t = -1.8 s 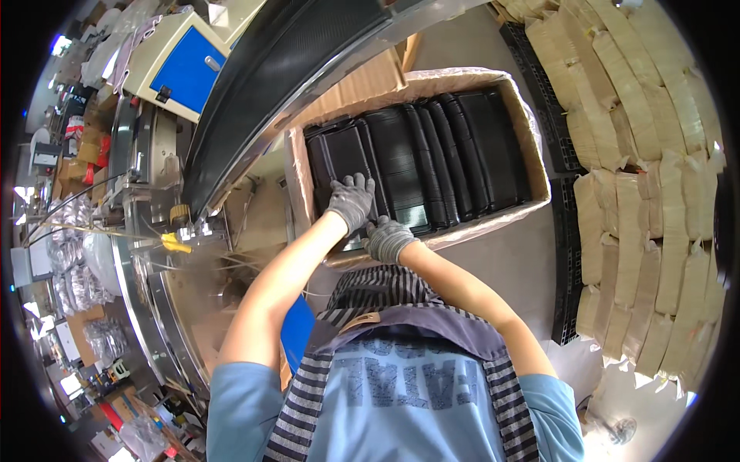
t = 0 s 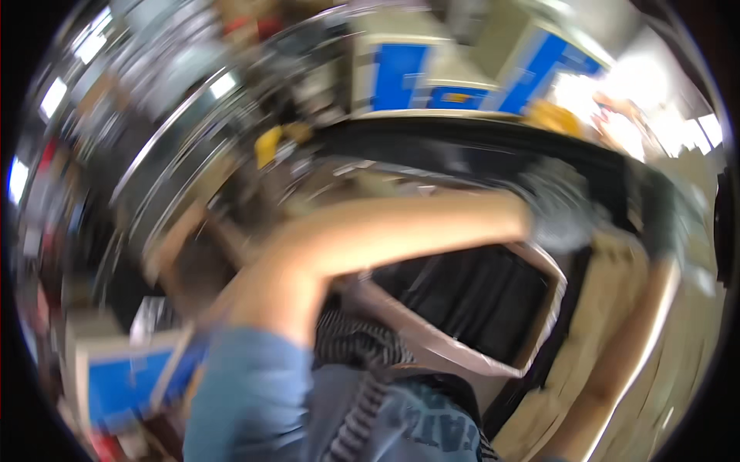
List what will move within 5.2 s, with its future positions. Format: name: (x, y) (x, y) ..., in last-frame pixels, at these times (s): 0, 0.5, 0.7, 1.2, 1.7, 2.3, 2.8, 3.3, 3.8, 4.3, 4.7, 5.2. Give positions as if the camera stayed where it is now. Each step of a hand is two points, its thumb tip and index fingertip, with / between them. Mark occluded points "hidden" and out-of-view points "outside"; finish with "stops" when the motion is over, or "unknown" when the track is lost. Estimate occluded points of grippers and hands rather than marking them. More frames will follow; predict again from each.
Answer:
bunch of black plastic spoons: hidden hidden hidden hidden (206, 250) (218, 256) (221, 240) (213, 253) (218, 275) (202, 274) (212, 295) (206, 289)
left hand: (586, 231)/(574, 221) (226, 263)/(217, 264) (218, 259)/(196, 259) (225, 271)/(218, 269) (207, 253)/(199, 250) (210, 250)/(215, 250) (223, 238)/(222, 240) (218, 245)/(221, 247) (227, 269)/(229, 272) (207, 264)/(207, 266) (221, 287)/(223, 288) (216, 282)/(216, 281)
right hand: (643, 211)/(640, 198) (327, 276)/(323, 265) (241, 267)/(233, 243) (239, 248)/(237, 238) (214, 242)/(214, 242) (220, 262)/(220, 257) (221, 248)/(226, 247) (203, 245)/(210, 245) (209, 253)/(207, 245) (212, 260)/(219, 259) (200, 248)/(204, 245) (218, 233)/(220, 229)

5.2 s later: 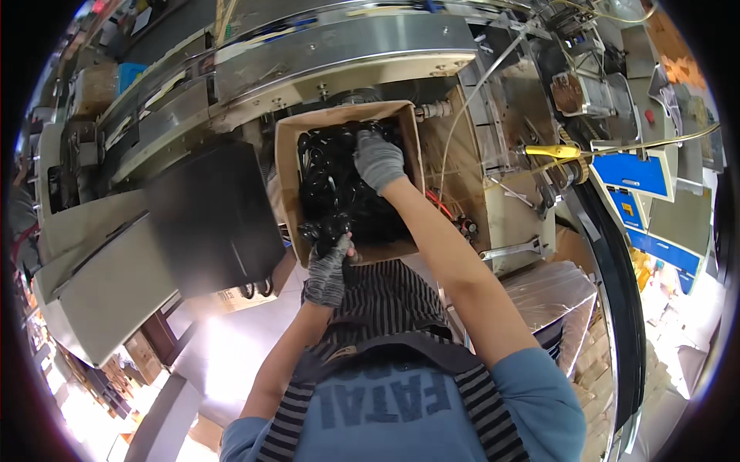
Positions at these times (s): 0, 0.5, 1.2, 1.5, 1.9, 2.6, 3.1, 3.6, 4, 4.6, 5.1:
bunch of black plastic spoons: (325, 234) (304, 267) (305, 240) (310, 235) (324, 238) (349, 225) (328, 249) (323, 269) (331, 267) (321, 276) (324, 281)
left hand: (348, 236)/(347, 231) (323, 257)/(315, 248) (329, 238)/(327, 235) (329, 242)/(326, 243) (349, 245)/(346, 238) (371, 222)/(364, 214) (357, 250)/(352, 251) (349, 280)/(349, 277) (360, 278)/(355, 269) (351, 287)/(348, 277) (352, 291)/(349, 284)
right hand: (368, 145)/(369, 139) (334, 183)/(333, 179) (358, 225)/(360, 216) (347, 177)/(353, 170) (379, 187)/(379, 183) (367, 233)/(372, 222) (344, 131)/(348, 123) (351, 205)/(352, 195) (325, 166)/(326, 157) (356, 199)/(364, 190) (342, 188)/(353, 190)

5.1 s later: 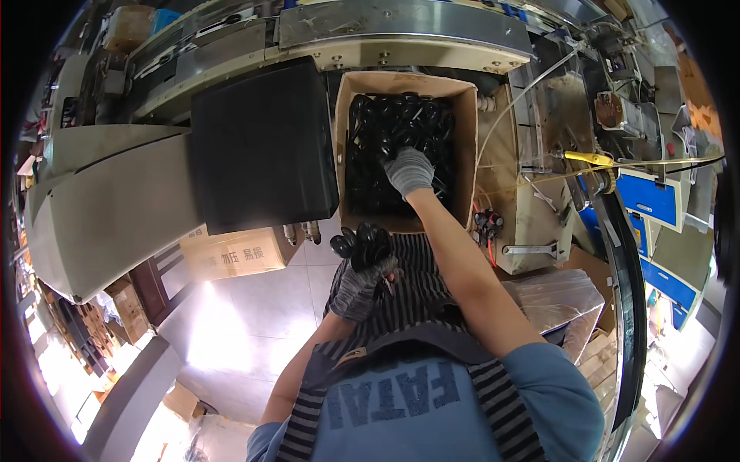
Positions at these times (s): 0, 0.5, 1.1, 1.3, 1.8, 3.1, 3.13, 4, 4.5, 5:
yellow air blow gun: (590, 158) (590, 158) (590, 158) (590, 158) (590, 158) (588, 174) (590, 175) (537, 268) (434, 313) (380, 310)
bunch of black plastic spoons: (363, 246) (361, 250) (364, 248) (369, 237) (388, 193) (415, 243) (414, 247) (507, 254) (283, 299) (293, 326)
left hand: (393, 260)/(389, 254) (394, 269)/(387, 249) (397, 265)/(392, 256) (403, 250)/(400, 250) (415, 209)/(414, 186) (433, 246)/(438, 237) (436, 248)/(442, 238) (527, 271)/(537, 247) (309, 300)/(287, 282) (311, 307)/(294, 308)
right hand: (388, 158)/(396, 162) (387, 187)/(374, 174) (399, 158)/(403, 138) (411, 148)/(412, 148) (417, 189)/(421, 175) (581, 134)/(603, 144) (585, 134)/(605, 143) (492, 236)/(495, 224) (438, 311)/(427, 291) (387, 302)/(388, 277)

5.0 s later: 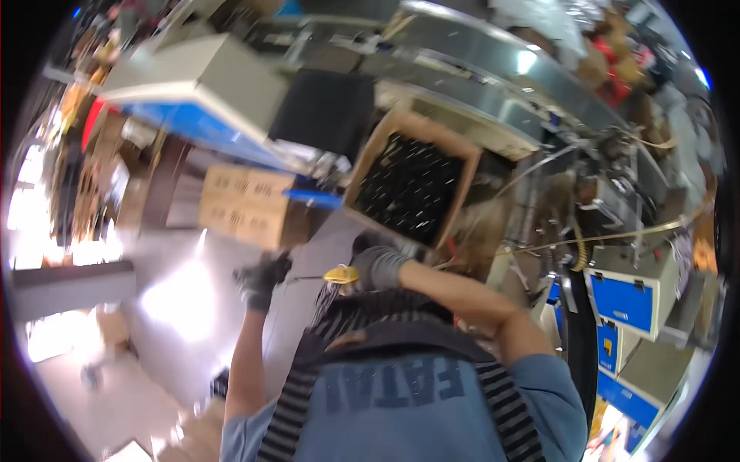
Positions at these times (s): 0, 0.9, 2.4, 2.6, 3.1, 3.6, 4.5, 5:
yellow air blow gun: (342, 275) (324, 254) (582, 222) (572, 215) stops
bunch of black plastic spoons: (264, 274) (274, 256) (368, 218) (410, 193) (457, 205) (459, 283) (485, 419) (482, 414)
left hand: (288, 266)/(273, 262) (295, 267)/(293, 264) (384, 243)/(385, 235) (429, 223)/(432, 216) (453, 251)/(464, 238) (449, 299)/(465, 287) (459, 430)/(476, 419) (463, 424)/(472, 416)
right hand: (350, 281)/(361, 265) (334, 266)/(344, 247) (567, 215)/(580, 231) (552, 212)/(569, 220) (530, 237)/(539, 221) (485, 303)/(495, 296) (484, 438)/(491, 433) (486, 434)/(496, 432)

